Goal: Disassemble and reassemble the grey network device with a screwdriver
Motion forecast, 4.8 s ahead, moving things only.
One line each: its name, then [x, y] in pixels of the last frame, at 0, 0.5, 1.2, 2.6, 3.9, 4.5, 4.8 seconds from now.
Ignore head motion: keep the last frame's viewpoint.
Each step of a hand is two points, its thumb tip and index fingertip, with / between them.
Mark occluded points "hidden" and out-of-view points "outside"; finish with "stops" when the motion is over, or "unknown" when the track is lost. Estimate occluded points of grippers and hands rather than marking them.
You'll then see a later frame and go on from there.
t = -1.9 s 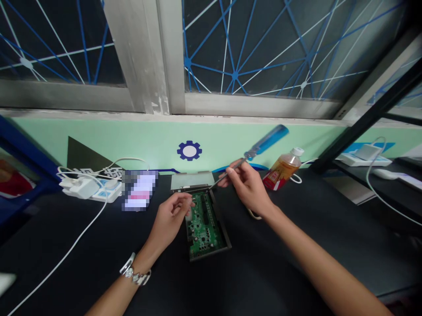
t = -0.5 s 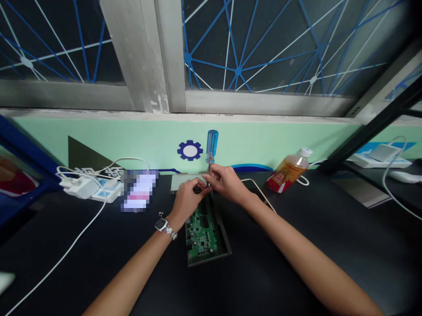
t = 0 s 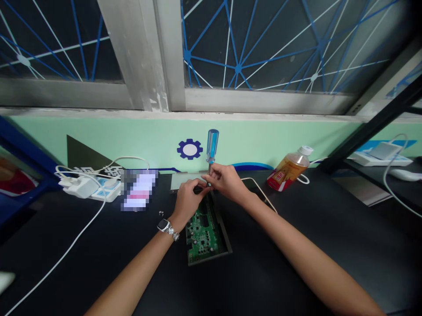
left hand: [209, 188]/[207, 188] [208, 188]/[211, 188] [211, 186]/[208, 187] [211, 187]/[211, 187] [211, 186]/[213, 184] [208, 188]/[213, 185] [199, 193]/[202, 197]
right hand: [203, 177]/[212, 181] [208, 176]/[201, 173] [203, 176]/[210, 177] [203, 177]/[206, 172] [204, 173]/[208, 178] [208, 164]/[208, 164] [207, 164]/[219, 167]

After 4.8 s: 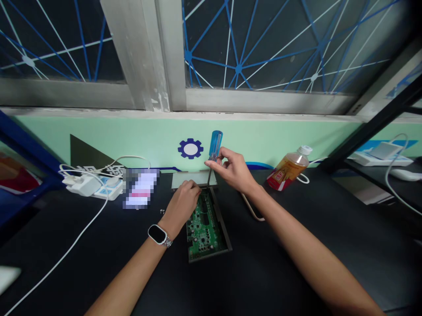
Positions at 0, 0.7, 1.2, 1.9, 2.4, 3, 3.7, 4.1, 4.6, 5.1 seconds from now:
blue-handled screwdriver: [213, 158] [223, 153] [220, 158] [220, 163] [217, 167] [219, 164] [214, 166] [217, 164] stops
small silver screw: [162, 211] [162, 211] [173, 207] [188, 201] stops
left hand: [199, 192]/[203, 196] [164, 213]/[167, 208] [163, 211]/[164, 214] [186, 206]/[188, 205] [187, 206]/[191, 205] [189, 205]/[190, 206] stops
right hand: [207, 163]/[219, 166] [218, 152]/[222, 156] [220, 155]/[218, 160] [211, 162]/[217, 160] [205, 168]/[211, 166] [209, 165]/[215, 164] [201, 170]/[206, 168] [205, 168]/[209, 166] stops

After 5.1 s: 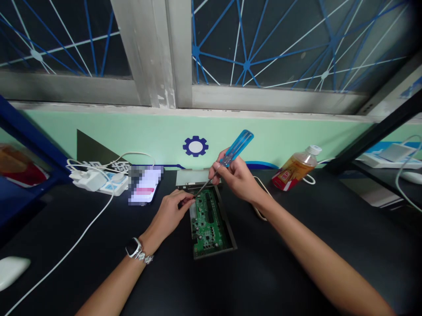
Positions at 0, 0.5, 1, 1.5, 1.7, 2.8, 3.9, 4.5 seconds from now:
blue-handled screwdriver: [226, 161] [203, 151] [204, 160] [201, 161] [199, 161] [202, 162] [200, 163] [199, 163]
left hand: [194, 200]/[196, 201] [195, 197]/[199, 190] [192, 197]/[199, 197] [193, 197]/[199, 197] [192, 197]/[198, 197] [201, 191]/[204, 188] [201, 191]/[200, 190] [201, 194]/[205, 187]
right hand: [214, 163]/[219, 162] [202, 165]/[202, 170] [199, 173]/[201, 176] [197, 176]/[199, 178] [197, 176]/[198, 177] [192, 181]/[195, 176] [191, 180]/[202, 181] [197, 181]/[196, 184]

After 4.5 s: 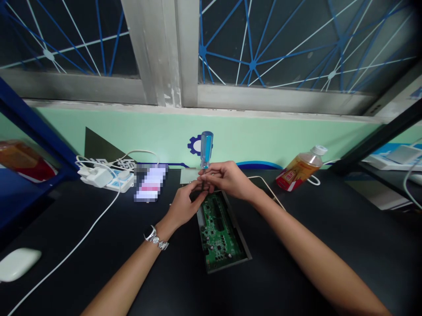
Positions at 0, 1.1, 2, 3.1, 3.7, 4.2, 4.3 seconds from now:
blue-handled screwdriver: [205, 162] [209, 160] [207, 162] [263, 193] [255, 196] [248, 198] [249, 199]
grey device chassis with green circuit board: [220, 231] [220, 231] [218, 233] [208, 237] [207, 229] stops
left hand: [207, 192]/[210, 185] [206, 189]/[212, 187] [199, 194]/[205, 194] [220, 218]/[210, 213] [185, 198]/[178, 206] [171, 204]/[172, 205] [176, 202]/[176, 204]
right hand: [203, 178]/[202, 181] [205, 168]/[197, 163] [196, 169]/[209, 172] [271, 177]/[262, 185] [255, 187]/[253, 189] [251, 193]/[251, 190] [251, 193]/[251, 191]

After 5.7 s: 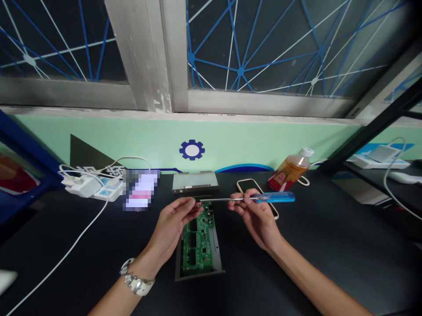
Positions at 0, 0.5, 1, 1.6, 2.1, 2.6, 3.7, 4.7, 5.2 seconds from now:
blue-handled screwdriver: [249, 198] [232, 151] [210, 165] stops
small silver screw: [198, 201] [208, 194] hidden hidden hidden hidden hidden hidden hidden
left hand: [195, 201]/[196, 201] [193, 202]/[193, 194] [182, 212]/[194, 197] [188, 208]/[195, 198] [210, 193]/[211, 190] [207, 191]/[212, 191] [207, 191]/[211, 193] [210, 191]/[211, 192] [207, 191]/[214, 191]
right hand: [248, 198]/[248, 200] [221, 161]/[224, 167] [203, 175]/[210, 179] [203, 178]/[208, 180] [204, 175]/[210, 178] [205, 182]/[200, 177] [205, 184]/[199, 179] [205, 182]/[202, 183] [201, 179]/[205, 177]

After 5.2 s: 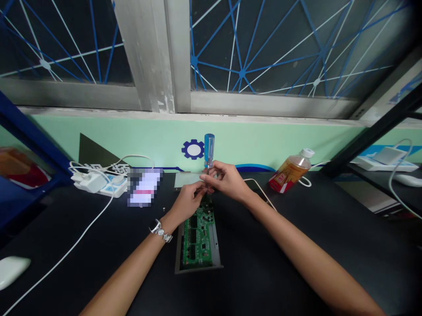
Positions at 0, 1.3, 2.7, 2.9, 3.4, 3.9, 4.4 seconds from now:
blue-handled screwdriver: [208, 162] [213, 163] [207, 160] [209, 160] [215, 158] [222, 159] [223, 167]
grey device chassis with green circuit board: [198, 233] [191, 234] [189, 231] stops
small silver screw: [164, 209] [164, 209] [164, 209] [164, 209] [164, 209] [165, 207] [180, 198]
left hand: [207, 189]/[215, 189] [209, 192]/[209, 196] [304, 292]/[309, 296] [262, 250]/[258, 251] [164, 200]/[167, 200] [165, 205]/[164, 210] [175, 190]/[178, 197]
right hand: [202, 177]/[205, 176] [209, 169]/[217, 172] [203, 166]/[208, 165] [205, 167]/[209, 166] [208, 167]/[215, 166] [215, 163]/[219, 165] [213, 164]/[222, 165]

